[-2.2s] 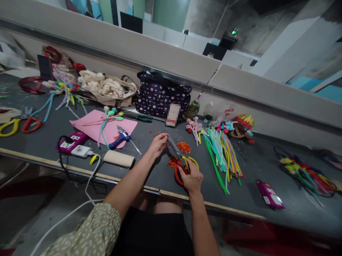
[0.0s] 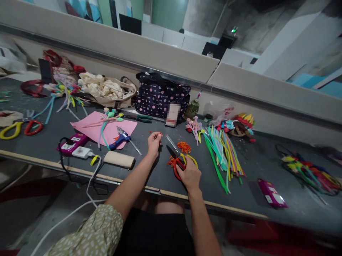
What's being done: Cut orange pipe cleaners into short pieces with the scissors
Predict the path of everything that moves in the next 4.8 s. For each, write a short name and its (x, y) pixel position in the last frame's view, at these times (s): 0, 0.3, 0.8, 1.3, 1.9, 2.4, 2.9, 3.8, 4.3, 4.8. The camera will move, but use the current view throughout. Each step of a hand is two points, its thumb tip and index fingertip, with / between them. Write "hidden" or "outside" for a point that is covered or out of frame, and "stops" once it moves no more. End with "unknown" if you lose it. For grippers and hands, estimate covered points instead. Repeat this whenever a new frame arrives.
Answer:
scissors with red and yellow handles: (178, 156) (179, 156) (185, 155) (182, 156) (183, 157) (186, 161) (193, 159) (200, 163) (186, 161) (181, 160)
short orange pipe cleaner piece: (161, 134) (160, 133) (161, 135) (165, 138) (166, 137) (166, 137) (164, 137) (166, 137) (166, 136) (169, 137)
left hand: (162, 134)/(161, 135) (159, 132)/(158, 133) (162, 135)/(160, 136) (166, 136)/(164, 135) (167, 137)/(165, 135) (167, 138)/(165, 136) (165, 138)/(162, 136) (167, 138)/(165, 136) stops
right hand: (178, 164)/(185, 157) (178, 164)/(185, 157) (184, 162)/(192, 158) (182, 165)/(190, 159) (181, 166)/(189, 160) (183, 167)/(189, 162) (188, 163)/(189, 166) (191, 165)/(192, 161) (183, 166)/(188, 163) (179, 165)/(184, 166)

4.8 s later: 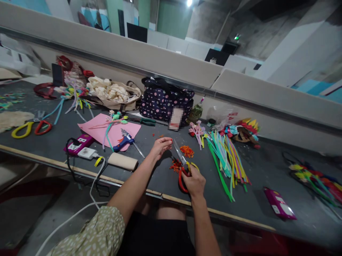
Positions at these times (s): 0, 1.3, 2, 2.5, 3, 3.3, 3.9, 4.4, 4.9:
scissors with red and yellow handles: (184, 164) (182, 163) (180, 158) (186, 159) (197, 157) (197, 158) (197, 158) (198, 158) (195, 157)
short orange pipe cleaner piece: (172, 141) (170, 141) (161, 139) (163, 142) (170, 148) (175, 154) (179, 160) (175, 150) (170, 145)
left hand: (172, 142)/(171, 140) (172, 143)/(170, 140) (162, 141)/(161, 138) (165, 142)/(162, 142) (170, 147)/(170, 147) (176, 156)/(176, 155) (176, 161)/(181, 160) (178, 152)/(178, 151) (171, 146)/(172, 142)
right hand: (182, 169)/(186, 170) (181, 168)/(185, 169) (178, 164)/(185, 158) (185, 165)/(192, 160) (192, 163)/(199, 161) (193, 163)/(199, 161) (194, 162)/(199, 161) (194, 162)/(199, 161) (191, 163)/(197, 161)

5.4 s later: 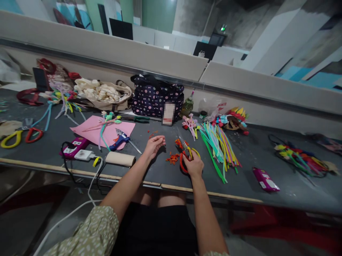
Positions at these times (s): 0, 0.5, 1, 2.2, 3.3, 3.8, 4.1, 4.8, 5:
scissors with red and yellow handles: (185, 151) (186, 150) (185, 150) (185, 150) (194, 150) (195, 149) (194, 148) (191, 149) (191, 150)
short orange pipe cleaner piece: (163, 139) (165, 145) (163, 143) (156, 137) (172, 152) hidden hidden hidden hidden
left hand: (163, 139)/(163, 138) (165, 146)/(167, 145) (164, 144)/(165, 145) (155, 136)/(154, 136) (171, 149)/(171, 149) (174, 144)/(176, 143) (176, 143)/(177, 143) (174, 142)/(175, 143) (173, 143)/(172, 144)
right hand: (183, 155)/(189, 151) (183, 155)/(189, 151) (183, 155)/(189, 151) (183, 155)/(189, 151) (191, 152)/(194, 152) (192, 152)/(194, 152) (192, 152)/(193, 152) (189, 152)/(191, 151) (189, 153)/(191, 152)

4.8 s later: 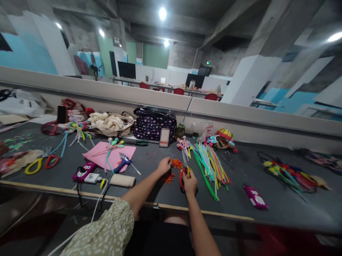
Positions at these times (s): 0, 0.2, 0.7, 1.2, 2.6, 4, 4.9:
scissors with red and yellow handles: (185, 169) (185, 170) (182, 171) (176, 174) (170, 175) (170, 174) (173, 171)
short orange pipe cleaner piece: (172, 162) (169, 165) (162, 168) (160, 170) (157, 159) (156, 159) (160, 161)
left hand: (171, 163)/(171, 164) (169, 164)/(168, 165) (163, 168)/(162, 166) (161, 167)/(160, 167) (157, 159)/(158, 158) (157, 159)/(156, 159) (159, 165)/(162, 158)
right hand: (183, 172)/(186, 171) (183, 173)/(186, 171) (180, 175)/(184, 173) (176, 178)/(180, 171) (170, 181)/(174, 174) (170, 179)/(173, 173) (172, 177)/(177, 170)

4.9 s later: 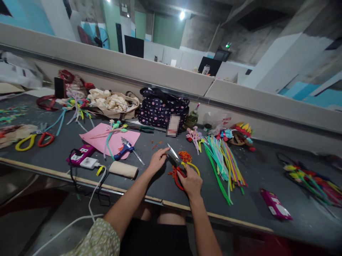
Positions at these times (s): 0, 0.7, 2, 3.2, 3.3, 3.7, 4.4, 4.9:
short orange pipe cleaner piece: (167, 151) (160, 147) (161, 148) (162, 150) (162, 150) (162, 150) (160, 149) (168, 156)
left hand: (166, 156)/(169, 148) (161, 148)/(159, 147) (161, 149)/(161, 147) (164, 151)/(162, 152) (164, 151)/(162, 152) (164, 151)/(162, 152) (161, 149)/(160, 149) (170, 158)/(169, 157)

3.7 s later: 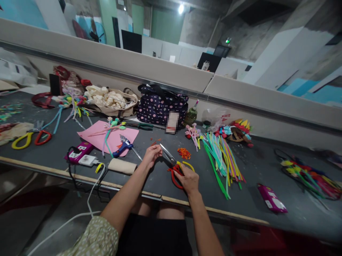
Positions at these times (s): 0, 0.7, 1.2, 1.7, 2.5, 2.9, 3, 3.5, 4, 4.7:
scissors with red and yellow handles: (175, 164) (178, 162) (182, 162) (191, 161) (195, 160) (195, 160) (195, 160) (194, 160) (186, 159) (181, 164)
short orange pipe cleaner piece: (160, 147) (159, 146) (167, 153) (176, 163) hidden hidden hidden hidden hidden hidden
short orange pipe cleaner piece: hidden hidden hidden hidden hidden hidden hidden (181, 151) (168, 148) (164, 145)
left hand: (163, 148)/(161, 149) (160, 146)/(159, 146) (169, 154)/(168, 154) (175, 162)/(178, 164) (173, 157)/(175, 157) (179, 154)/(181, 155) (180, 154)/(182, 155) (181, 153)/(181, 154) (170, 149)/(169, 149) (166, 146)/(164, 145)
right hand: (176, 171)/(180, 164) (177, 168)/(183, 161) (181, 166)/(188, 161) (187, 164)/(194, 161) (192, 164)/(195, 164) (193, 164)/(195, 163) (193, 164)/(195, 162) (191, 163)/(195, 162) (184, 166)/(190, 161) (179, 170)/(184, 163)

